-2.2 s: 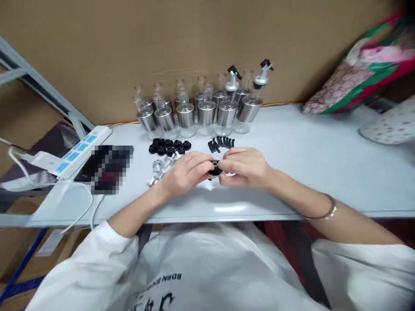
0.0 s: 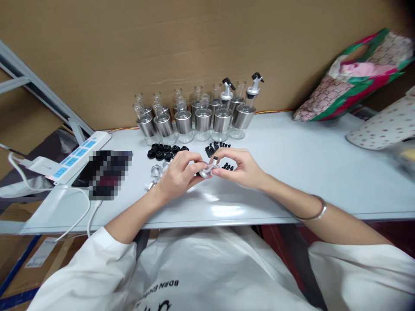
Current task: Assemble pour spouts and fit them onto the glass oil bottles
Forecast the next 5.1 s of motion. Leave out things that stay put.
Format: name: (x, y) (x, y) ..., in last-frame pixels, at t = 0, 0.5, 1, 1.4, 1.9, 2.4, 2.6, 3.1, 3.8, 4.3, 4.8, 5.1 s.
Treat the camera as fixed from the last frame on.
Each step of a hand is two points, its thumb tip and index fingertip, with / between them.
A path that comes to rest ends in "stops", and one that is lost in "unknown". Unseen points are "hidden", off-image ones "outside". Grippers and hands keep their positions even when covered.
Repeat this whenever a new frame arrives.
black spout lever: hidden hidden hidden hidden (219, 155) (220, 156) (219, 156) (214, 155) (215, 155) (213, 155) stops
left hand: (208, 174)/(207, 168) (211, 180)/(216, 165) (209, 174)/(210, 167) (210, 174)/(207, 168) (206, 171)/(205, 169) (209, 172)/(208, 167) stops
right hand: (209, 172)/(214, 168) (213, 157)/(214, 164) (229, 139)/(229, 143) (221, 156)/(216, 156) (221, 157)/(221, 160) (228, 156)/(226, 159) (227, 156)/(226, 158) (217, 156)/(223, 162) (219, 156)/(223, 162) (217, 159)/(223, 164) (216, 160)/(220, 164) (210, 173)/(212, 166)

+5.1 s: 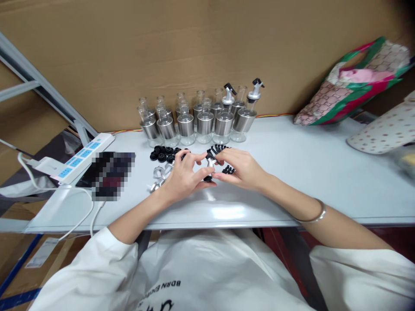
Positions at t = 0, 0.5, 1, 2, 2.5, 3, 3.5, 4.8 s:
silver pour spout with black stopper: (210, 169) (214, 175) (215, 181) (219, 169) (218, 172) (220, 171) (220, 173) (221, 177)
black spout lever: (213, 156) (215, 162) (217, 171) (213, 161) (210, 167) (213, 168) (215, 170) (214, 173)
left hand: (213, 182)/(211, 168) (217, 192)/(216, 177) (219, 198)/(218, 183) (208, 172)/(212, 157) (207, 169)/(207, 166) (210, 172)/(207, 170) (210, 175)/(209, 170) (212, 178)/(209, 174)
right hand: (212, 175)/(214, 168) (217, 164)/(220, 178) (224, 178)/(212, 181) (217, 163)/(211, 171) (211, 172)/(209, 177) (209, 179)/(207, 175) (209, 181)/(210, 179) (215, 170)/(217, 182)

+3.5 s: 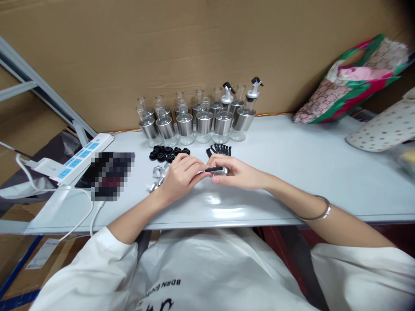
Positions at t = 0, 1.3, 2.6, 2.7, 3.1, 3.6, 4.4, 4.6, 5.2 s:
left hand: (210, 174)/(208, 170) (211, 177)/(208, 173) (212, 177)/(211, 171) (212, 177)/(212, 171) (211, 176)/(213, 171) (212, 176)/(211, 171) (212, 177)/(210, 175) stops
right hand: (208, 181)/(210, 178) (214, 169)/(217, 181) (216, 173)/(216, 182) (215, 171)/(217, 182) (214, 169)/(219, 181) (217, 170)/(219, 180) (217, 174)/(221, 180) (219, 176)/(220, 180) (216, 173)/(217, 180)

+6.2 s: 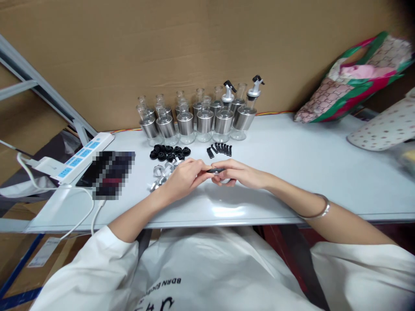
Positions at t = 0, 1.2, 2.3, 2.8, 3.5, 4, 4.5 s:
silver pour spout with black stopper: (220, 176) (221, 168) (221, 165) (224, 149) (261, 113) (249, 128) (224, 144)
black spout lever: (213, 171) (212, 166) (211, 165) (221, 141) (264, 99) (259, 115) (233, 132)
glass oil bottle with steel sleeve: (204, 123) (204, 123) (204, 123) (204, 123) (204, 117) (215, 183) (213, 181)
left hand: (213, 177)/(209, 173) (215, 176)/(205, 174) (207, 170)/(205, 177) (199, 114)/(198, 99) (207, 90)/(205, 79) (225, 163)/(225, 148) (223, 179)/(211, 136)
right hand: (219, 178)/(213, 181) (218, 156)/(217, 161) (222, 150)/(213, 158) (226, 141)/(221, 158) (252, 129)/(257, 114) (246, 145)/(251, 124) (221, 175)/(227, 140)

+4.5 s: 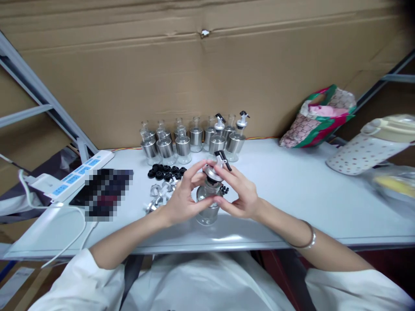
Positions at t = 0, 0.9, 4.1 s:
silver pour spout with black stopper: (216, 169) (213, 179) (201, 127)
black spout lever: (223, 159) (216, 169) (202, 121)
glass oil bottle with steel sleeve: (207, 202) (207, 204) (199, 151)
left hand: (217, 200)/(205, 162) (215, 202)/(208, 181) (199, 192)/(198, 181)
right hand: (214, 197)/(218, 167) (219, 191)/(203, 185) (213, 193)/(210, 186)

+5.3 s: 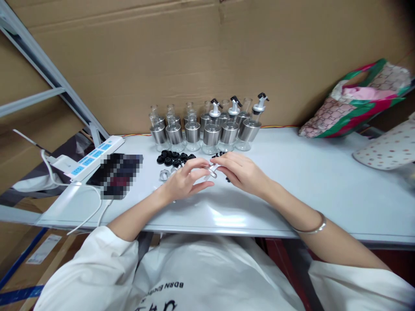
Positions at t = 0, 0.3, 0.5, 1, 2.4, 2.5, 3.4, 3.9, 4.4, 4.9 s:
left hand: (211, 186)/(212, 174) (212, 188)/(219, 174) (214, 188)/(219, 176) (216, 189)/(218, 178) (214, 182)/(217, 176) (214, 183)/(218, 176) (214, 185)/(219, 176) (214, 187)/(219, 178) stops

